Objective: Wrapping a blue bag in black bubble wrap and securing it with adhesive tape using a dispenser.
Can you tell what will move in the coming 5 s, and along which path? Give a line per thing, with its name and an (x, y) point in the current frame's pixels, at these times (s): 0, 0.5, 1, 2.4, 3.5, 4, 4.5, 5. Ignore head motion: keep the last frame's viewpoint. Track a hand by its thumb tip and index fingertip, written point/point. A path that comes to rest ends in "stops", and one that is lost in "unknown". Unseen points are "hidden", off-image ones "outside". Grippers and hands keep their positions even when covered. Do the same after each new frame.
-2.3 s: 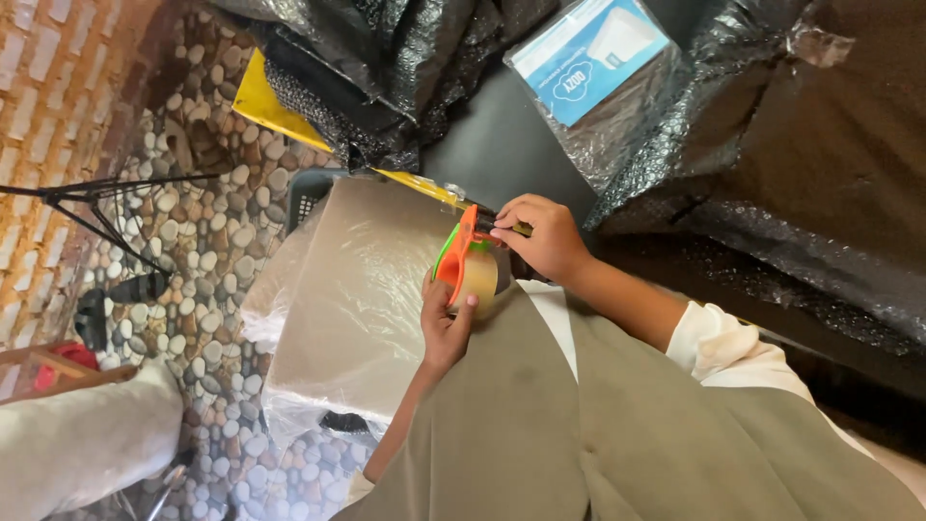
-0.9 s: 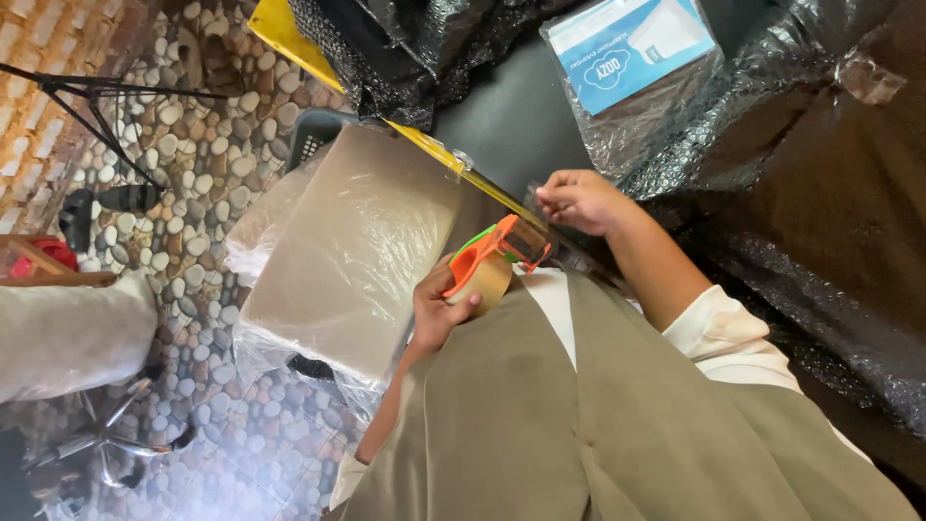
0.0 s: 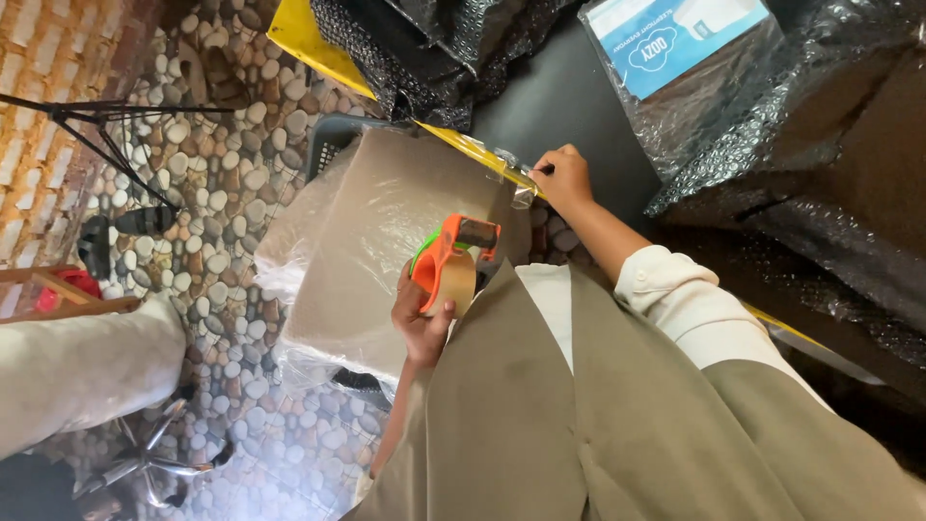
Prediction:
orange and green tape dispenser: (451, 265) (464, 245) (536, 233) (586, 257) (469, 254) (455, 244) (458, 242) (479, 233)
clear tape strip: (525, 190) (502, 156) stops
clear tape strip: hidden hidden hidden (605, 198) (529, 172) stops
clear tape strip: hidden hidden hidden hidden (521, 216) (506, 222) (546, 183) (544, 174)
left hand: (457, 297)/(445, 284) (455, 277)/(454, 280) (541, 264)/(522, 269) (594, 299)/(551, 298) (470, 292)/(449, 283) (467, 287)/(436, 280) (460, 280)/(446, 268) (479, 263)/(461, 270)
right hand: (533, 175)/(538, 171) (533, 183)/(540, 166) (578, 208)/(589, 209) (630, 184)/(639, 186) (521, 195)/(539, 200) (519, 205)/(532, 211) (542, 187)/(553, 184) (537, 193)/(550, 165)

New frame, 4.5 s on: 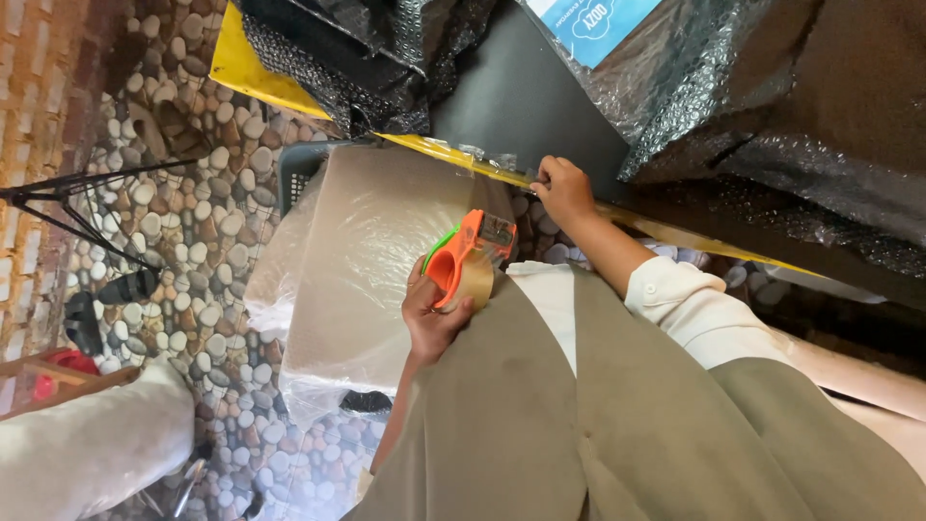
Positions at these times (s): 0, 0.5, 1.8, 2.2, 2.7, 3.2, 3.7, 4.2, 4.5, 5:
orange and green tape dispenser: (466, 260) (485, 247) (597, 234) (578, 243) (507, 253) (481, 291) (469, 294) (472, 297) (468, 294) (459, 283)
clear tape strip: hidden hidden (686, 187) (663, 184) (575, 267) (525, 222) (522, 258) (530, 245) (537, 260) (557, 207)
left hand: (476, 298)/(460, 288) (491, 276)/(475, 287) (610, 267)/(568, 278) (585, 276)/(553, 288) (489, 281)/(486, 293) (459, 329)/(467, 319) (471, 340)/(454, 334) (473, 341)/(456, 334) (470, 345)/(456, 333) (449, 324)/(444, 322)
right hand: (533, 187)/(545, 182) (533, 196)/(540, 166) (708, 168)/(709, 161) (682, 165)/(685, 161) (586, 261)/(594, 252) (531, 193)/(539, 195) (512, 247)/(509, 242) (530, 219)/(533, 216) (532, 250)/(534, 248) (552, 206)/(559, 196)

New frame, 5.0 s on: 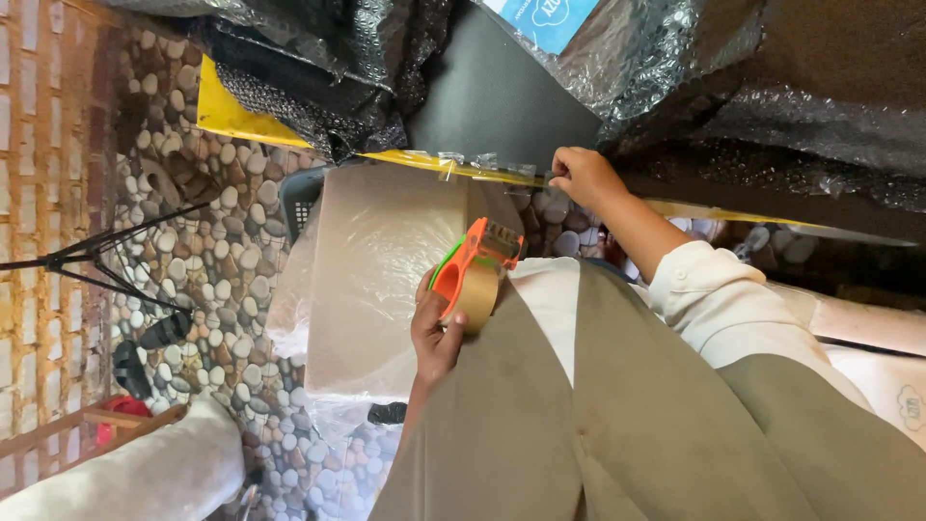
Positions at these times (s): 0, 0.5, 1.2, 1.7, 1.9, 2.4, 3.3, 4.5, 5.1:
orange and green tape dispenser: (473, 274) (509, 256) (580, 225) (577, 226) (549, 238) (513, 254) (455, 254) (483, 68) (487, 72)
black bubble-wrapped package: (789, 72) (789, 72) (789, 72) (789, 72) (789, 72) (789, 72) (789, 72) (789, 72) (859, 34)
clear tape strip: hidden hidden hidden hidden (619, 209) (546, 185) (574, 186) hidden hidden
left hand: (469, 315)/(464, 314) (510, 289)/(507, 295) (617, 246)/(590, 257) (611, 249)/(592, 259) (586, 262)/(559, 274) (518, 284)/(513, 284) (444, 279)/(447, 270) (541, 95)/(524, 65) (782, 162)/(806, 121)
right hand: (555, 185)/(560, 174) (549, 218)/(551, 189) (631, 182)/(640, 182) (629, 196)/(643, 184) (638, 194)/(645, 185) (548, 153)/(557, 147) (574, 197)/(581, 184) (787, 236)/(792, 220) (835, 194)/(860, 141)

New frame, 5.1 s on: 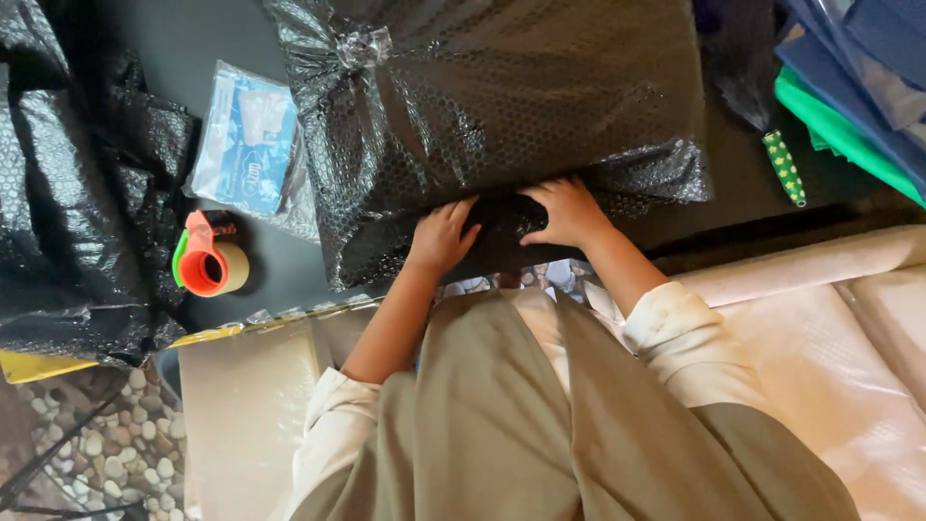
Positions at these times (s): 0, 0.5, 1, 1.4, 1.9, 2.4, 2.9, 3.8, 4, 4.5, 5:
black bubble-wrapped package: (499, 94) (503, 93) (512, 81) (507, 77) (509, 77) (489, 88) (444, 104) (438, 119) (434, 116) (493, 110) (497, 81)
clear tape strip: hidden hidden hidden hidden hidden hidden (170, 363) (227, 393) (263, 362) (370, 269) (508, 149)
left hand: (478, 231)/(473, 196) (470, 238)/(477, 190) (497, 178)/(501, 183) (499, 190)/(493, 179) (499, 179)/(476, 167) (460, 218)/(451, 206) (191, 373)/(170, 355) (239, 420)/(234, 419) (232, 439)/(231, 450) (367, 320)/(356, 326) (500, 148)/(500, 153)
right hand: (521, 246)/(523, 193) (530, 194)/(530, 190) (537, 185)/(541, 177) (542, 168)/(548, 174) (547, 174)/(549, 155) (501, 229)/(502, 171) (506, 218)/(513, 166) (506, 216)/(502, 165) (506, 218)/(498, 163) (544, 203)/(520, 143) (550, 200)/(540, 140)

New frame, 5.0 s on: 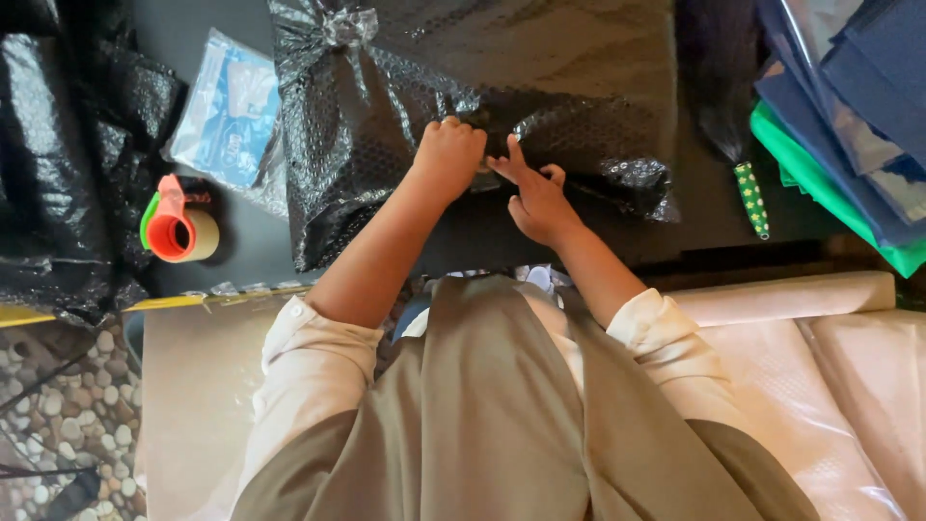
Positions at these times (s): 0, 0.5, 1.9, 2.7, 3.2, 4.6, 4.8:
black bubble-wrapped package: (477, 80) (493, 67) (423, 125) (431, 93) (437, 85) (412, 86) (413, 84)
clear tape strip: (477, 145) (480, 154) (448, 185) stops
left hand: (472, 143)/(472, 149) (476, 153)/(474, 142) (306, 273)/(291, 253) (321, 271)/(308, 250) (317, 263)/(317, 257) (335, 223)/(337, 220) (344, 236)/(334, 224)
right hand: (515, 198)/(509, 139) (492, 172)/(483, 163) (350, 247)/(346, 218) (366, 257)/(367, 234) (385, 252)/(391, 238) (364, 234)/(356, 221) (367, 221)/(359, 205)

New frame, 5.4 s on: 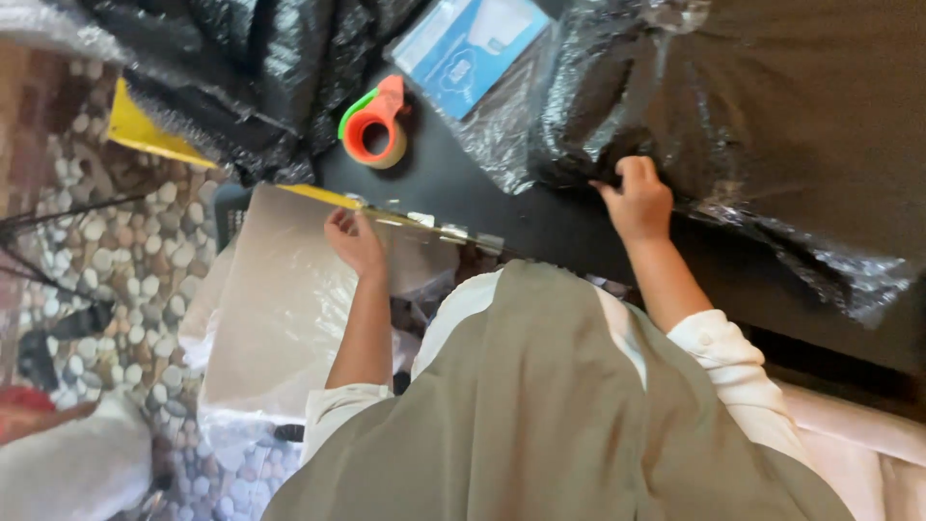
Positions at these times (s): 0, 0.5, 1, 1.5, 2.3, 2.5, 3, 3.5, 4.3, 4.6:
black bubble-wrapped package: (752, 109) (726, 106) (733, 117) (756, 126) (777, 117) (781, 111) (784, 120) (800, 133) (852, 108) (821, 106)
clear tape strip: (356, 201) (355, 202) (357, 207) (447, 209) (606, 158) (606, 152) (613, 140) (627, 148) hidden hidden
left hand: (363, 214)/(347, 211) (355, 209)/(358, 213) (348, 208)/(352, 215) (440, 214)/(438, 205) (613, 173)/(613, 167) (612, 168)/(613, 163) (604, 154)/(615, 144) (528, 180)/(527, 166) (811, 300)/(831, 309) (792, 298)/(819, 303)
right hand: (590, 188)/(615, 173) (596, 185)/(625, 174) (594, 183)/(624, 174) (594, 184)/(623, 173) (626, 184)/(629, 164) (617, 187)/(631, 163) (611, 180)/(625, 164) (924, 323)/outside (835, 352)/(882, 349) (795, 336)/(849, 298)

